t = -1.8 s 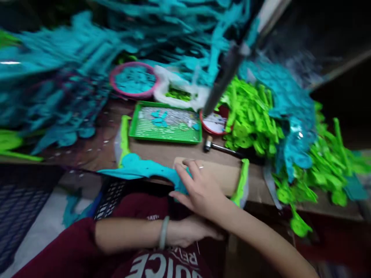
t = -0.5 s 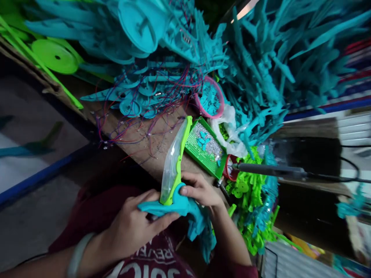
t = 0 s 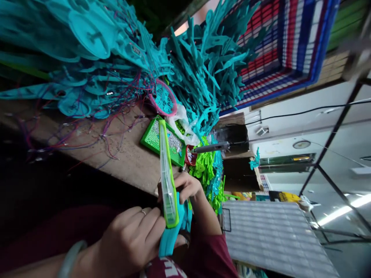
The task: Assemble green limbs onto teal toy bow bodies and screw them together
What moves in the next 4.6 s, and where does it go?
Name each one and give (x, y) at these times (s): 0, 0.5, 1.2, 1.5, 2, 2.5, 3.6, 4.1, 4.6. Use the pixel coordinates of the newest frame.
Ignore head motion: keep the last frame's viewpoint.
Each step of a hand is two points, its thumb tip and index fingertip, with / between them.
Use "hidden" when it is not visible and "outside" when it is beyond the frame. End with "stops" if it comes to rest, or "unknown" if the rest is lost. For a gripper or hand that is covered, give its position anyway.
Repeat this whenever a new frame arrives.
teal toy bow with green limbs: (182, 212) (179, 207) (167, 188) (160, 185) (159, 184) (162, 178) (161, 173) (159, 174) (153, 172)
gray electric screwdriver: (209, 148) (209, 148) (212, 150) (201, 147) (199, 146) (212, 154) (209, 176) (202, 176) (196, 177)
left hand: (180, 236)/(166, 224) (172, 230)/(158, 222) (154, 208)/(163, 205) (171, 198)/(180, 191) (173, 198)/(181, 192) (127, 172)/(117, 181) (146, 187)/(150, 189) (141, 189)/(143, 194) (127, 177)/(119, 171)
right hand: (182, 208)/(169, 201) (174, 202)/(161, 199) (202, 149)/(205, 143) (192, 142)/(193, 138) (189, 141)/(191, 140) (196, 151)/(200, 143) (183, 195)/(191, 170) unknown

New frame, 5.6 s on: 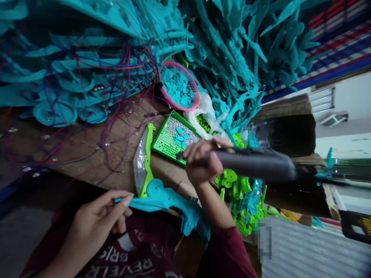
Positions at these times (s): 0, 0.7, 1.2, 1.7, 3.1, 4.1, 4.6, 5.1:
teal toy bow with green limbs: (177, 202) (181, 195) (155, 196) (174, 196) (162, 196) (187, 198) (183, 203) (187, 201)
gray electric screwdriver: (243, 164) (211, 141) (222, 149) (237, 162) (210, 239) (247, 159) (248, 171) (249, 182)
left hand: (132, 199)/(131, 200) (138, 201)/(130, 205) (138, 198)/(130, 204) (138, 199)/(131, 204) (130, 201)/(120, 206) unknown
right hand: (201, 148)/(189, 133) (185, 136)/(190, 127) unknown

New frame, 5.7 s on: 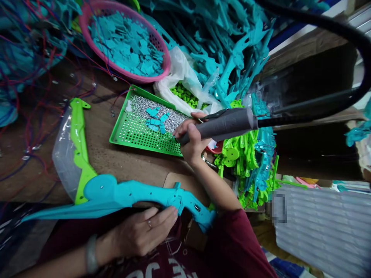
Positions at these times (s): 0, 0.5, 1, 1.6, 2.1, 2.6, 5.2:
teal toy bow with green limbs: (157, 196) (159, 198) (160, 190) (157, 184) (156, 187) (156, 185) (167, 186)
gray electric screwdriver: (220, 127) (239, 145) (268, 176) (220, 135) (258, 267) outside (224, 123)
left hand: (166, 232)/(176, 220) (161, 229)/(175, 223) (162, 226)/(176, 216) (166, 213)/(178, 200) (166, 209)/(176, 195) (171, 214)/(178, 197) (158, 122)/(158, 124)

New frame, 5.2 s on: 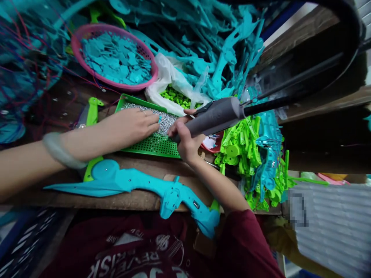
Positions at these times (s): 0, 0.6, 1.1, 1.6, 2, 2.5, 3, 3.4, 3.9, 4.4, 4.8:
teal toy bow with green limbs: (155, 186) (162, 187) (156, 195) (154, 193) (158, 188) stops
gray electric screwdriver: (210, 120) (204, 117) (194, 114) (181, 99) (243, 114) (251, 102) (253, 106) (252, 108) (260, 107) (264, 110) (258, 109)
left hand: (149, 126)/(151, 128) (172, 198)/(179, 205) (186, 218)/(190, 217) (191, 222)/(194, 223) (169, 138)/(175, 124) (183, 126)/(188, 124) (174, 123)/(180, 121) (178, 129)/(187, 128) (175, 126)/(185, 121) (178, 138)/(188, 133) (175, 129)/(180, 132)
right hand: (177, 121)/(183, 111) (174, 119)/(175, 118) (182, 132)/(182, 121) (161, 118)/(172, 111) (209, 121)/(207, 107) (220, 103)/(219, 94) (221, 105)/(222, 94) (218, 111)/(218, 100) (229, 110)/(227, 96) (237, 111)/(232, 98) (228, 114)/(223, 95)

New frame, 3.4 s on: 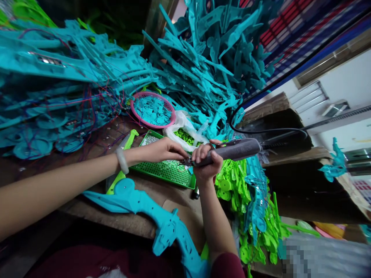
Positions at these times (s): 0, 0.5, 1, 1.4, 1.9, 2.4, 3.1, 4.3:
teal toy bow with green limbs: (155, 212) (155, 212) (155, 212) (155, 212) (155, 212) (155, 212) (155, 212) (149, 217)
gray electric screwdriver: (231, 152) (234, 152) (235, 154) (233, 153) (234, 154) (240, 158) (226, 164) (227, 169)
left hand: (184, 159)/(189, 159) (181, 156)/(188, 154) (183, 165)/(190, 162) (180, 159)/(183, 161) (184, 165)/(187, 167) (179, 188)/(183, 184) (170, 201)/(173, 196) (148, 254)/(165, 246)
right hand: (212, 151)/(212, 145) (218, 152)/(217, 144) (222, 153)/(220, 146) (217, 154)/(215, 143) (224, 153)/(221, 146) (224, 153)/(224, 150) (206, 161)/(208, 154) (203, 166)/(203, 158)

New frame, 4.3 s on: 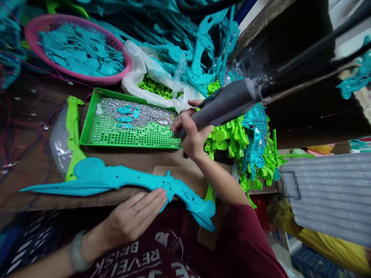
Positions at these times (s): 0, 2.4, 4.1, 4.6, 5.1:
teal toy bow with green limbs: (148, 181) (145, 185) (138, 182) (140, 180) (146, 182)
gray electric screwdriver: (219, 108) (248, 155) (255, 221) (252, 195) (250, 164)
left hand: (150, 212)/(166, 202) (184, 207)/(189, 209) (177, 215)/(187, 207) (182, 216)/(183, 210) (192, 217)/(201, 208)
right hand: (182, 112)/(184, 103) (223, 150)/(213, 160) (213, 215)/(224, 193) unknown

